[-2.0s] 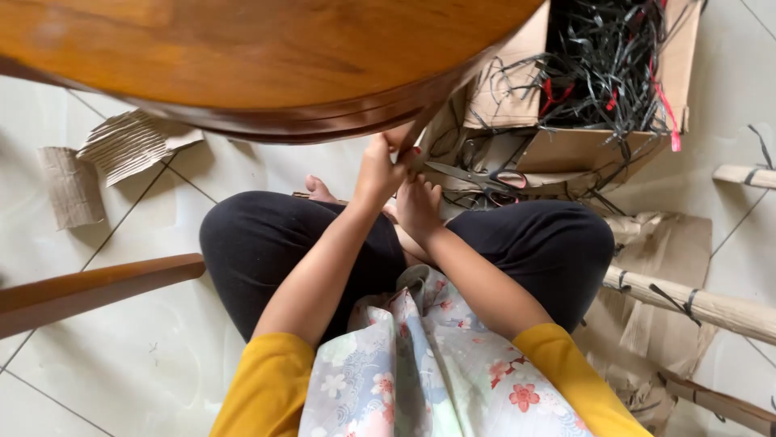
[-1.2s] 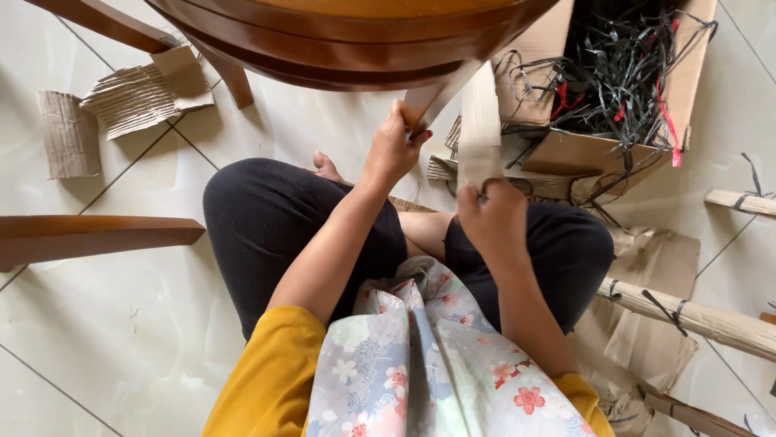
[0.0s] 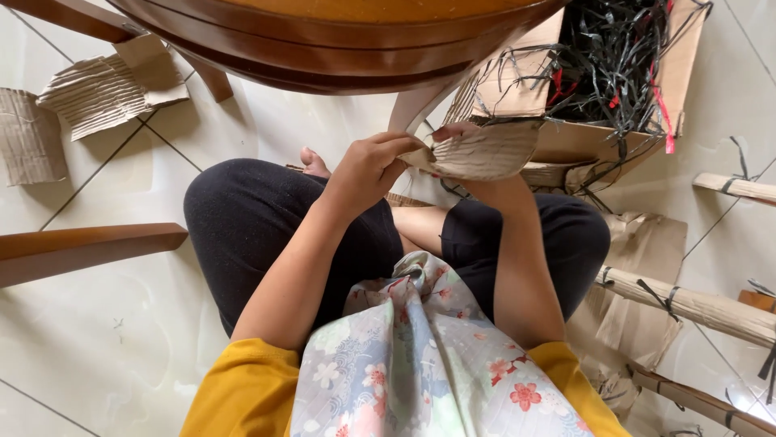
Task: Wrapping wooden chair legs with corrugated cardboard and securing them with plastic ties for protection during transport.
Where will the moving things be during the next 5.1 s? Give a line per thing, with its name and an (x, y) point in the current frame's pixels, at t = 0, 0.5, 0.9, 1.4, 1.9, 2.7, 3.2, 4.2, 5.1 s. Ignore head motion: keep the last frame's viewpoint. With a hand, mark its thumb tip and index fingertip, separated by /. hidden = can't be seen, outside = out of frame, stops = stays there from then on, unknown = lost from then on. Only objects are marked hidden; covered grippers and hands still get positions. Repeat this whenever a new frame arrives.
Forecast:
long corrugated cardboard strip: (475, 151) (421, 103) (431, 87) stops
black plastic tie: hidden hidden hidden (416, 151) (442, 150) (431, 166) (454, 153) (486, 90) hidden
left hand: (412, 154)/(422, 146) (397, 143)/(378, 109) (400, 182)/(388, 183) (408, 195)/(402, 176) (438, 160)/(442, 135) (455, 173)/(458, 131) (413, 154)/(426, 151) (371, 114)/(370, 111) (344, 101)/(353, 105)
right hand: (438, 172)/(443, 133) (428, 135)/(453, 110) (455, 138)/(460, 119) (429, 176)/(423, 156) (455, 157)/(449, 144) (438, 158)/(445, 156) (483, 139)/(486, 140) (496, 99)/(494, 87) (468, 71)/(466, 67)

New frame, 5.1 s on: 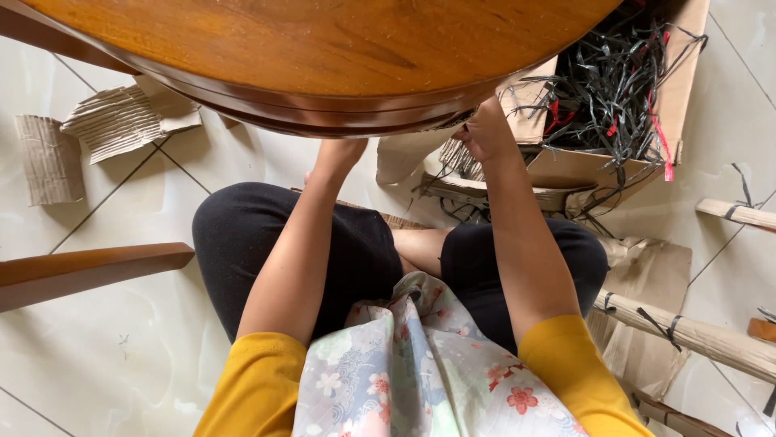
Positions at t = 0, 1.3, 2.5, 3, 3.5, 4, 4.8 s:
black plastic tie: hidden (424, 169) (433, 159) (432, 172) (436, 161) (420, 161) (397, 155)
left hand: (343, 130)/(352, 134) (423, 180)/(426, 180) (431, 161)/(437, 164) (420, 170)/(431, 173) (410, 161)/(423, 163) (396, 141)/(399, 171) (367, 155)/(369, 152)
right hand: (464, 102)/(462, 98) (440, 158)/(453, 173) (450, 155)/(442, 153) (451, 164)/(442, 163) (455, 158)/(438, 157) (427, 208)/(441, 200) (447, 156)/(458, 157)

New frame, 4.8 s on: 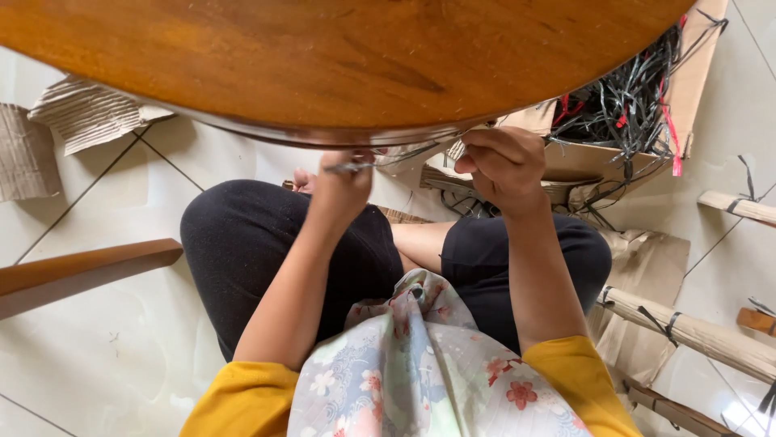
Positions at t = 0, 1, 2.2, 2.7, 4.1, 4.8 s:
black plastic tie: (400, 155) (459, 159) (437, 150) (439, 144) (434, 145) (348, 91)
left hand: (368, 154)/(370, 151) (437, 154)/(441, 150) (438, 154)/(437, 139) (435, 161)/(430, 142) (418, 158)/(415, 154) (361, 201)/(285, 203)
right hand: (454, 159)/(465, 159) (461, 209)/(469, 206) (449, 158)/(444, 157) (454, 153)/(444, 146) (435, 154)/(436, 156) (438, 144)/(469, 92)

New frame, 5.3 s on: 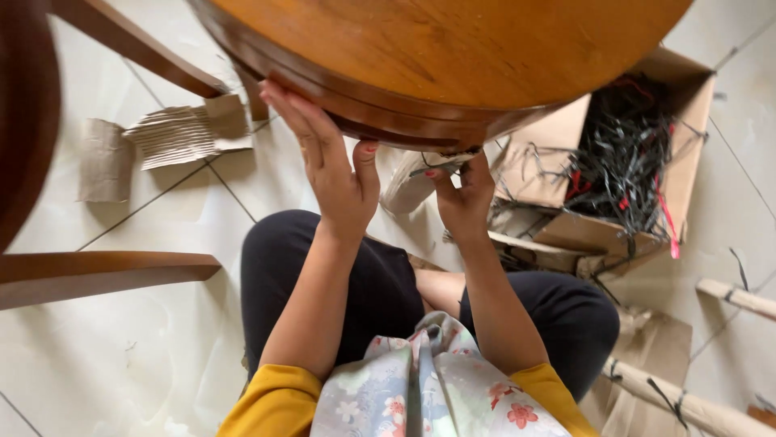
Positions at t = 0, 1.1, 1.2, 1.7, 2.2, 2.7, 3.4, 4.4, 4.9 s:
round wooden table: (430, 67) (418, 78) stops
long corrugated cardboard strip: (415, 178) (396, 150) stops
black plastic tie: hidden hidden hidden (495, 208) (503, 191) (451, 182) (466, 136) (367, 129) (364, 142)
left hand: (365, 144)/(298, 98) (439, 275)/(445, 255) (455, 261)/(468, 242) (473, 217)/(477, 185) (488, 209)/(491, 221) (470, 192)/(474, 191) (357, 139)/(358, 131) (348, 141)/(350, 130) (358, 134)/(373, 130)
right hand: (435, 167)/(454, 139) (505, 250)/(509, 241) (496, 241)/(497, 233) (500, 203)/(490, 194) (521, 198)/(524, 178) (464, 206)/(458, 200) (468, 142)/(468, 143) (416, 155)/(432, 180) (437, 154)/(443, 157)

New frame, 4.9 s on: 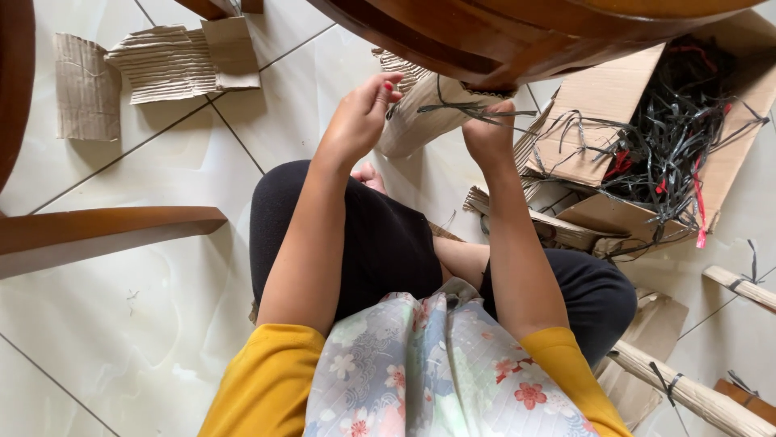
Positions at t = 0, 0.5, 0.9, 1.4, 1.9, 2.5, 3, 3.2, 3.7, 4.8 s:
black plastic tie: (390, 91) (400, 120) (433, 147) (423, 148) (415, 144) (401, 126) (404, 121) (408, 128) (406, 124) (410, 134)
left hand: (389, 84)/(404, 78) (397, 140)/(398, 133) (433, 142)/(428, 140) (430, 147)/(423, 140) (422, 157)/(420, 136) (415, 146)/(414, 137) (420, 135)/(414, 139) (413, 136)/(419, 131) (409, 138)/(418, 125) (405, 148)/(405, 122)
right hand: (469, 111)/(476, 117) (458, 121)/(453, 127) (448, 158)/(447, 158) (425, 164)/(426, 166) (417, 150)/(420, 149) (414, 140)/(413, 140) (418, 144)/(415, 145) (415, 145)/(412, 144) (417, 142)/(417, 139) (418, 152)/(417, 153)

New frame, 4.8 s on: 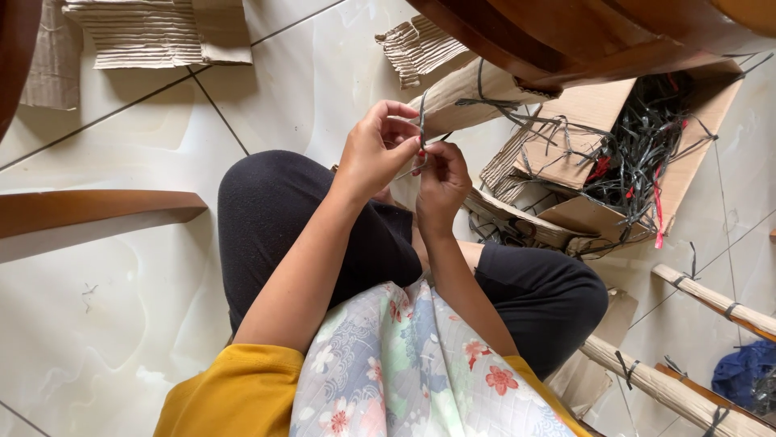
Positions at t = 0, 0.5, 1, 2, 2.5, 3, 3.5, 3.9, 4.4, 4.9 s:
left hand: (418, 144)/(419, 118) (417, 137)/(419, 128) (378, 82)/(405, 103) (376, 73)/(387, 90) (388, 64)/(387, 74) (373, 55)/(372, 60) (411, 110)/(409, 107) (415, 131)/(419, 125) (419, 132)/(424, 119) (421, 134)/(421, 120)

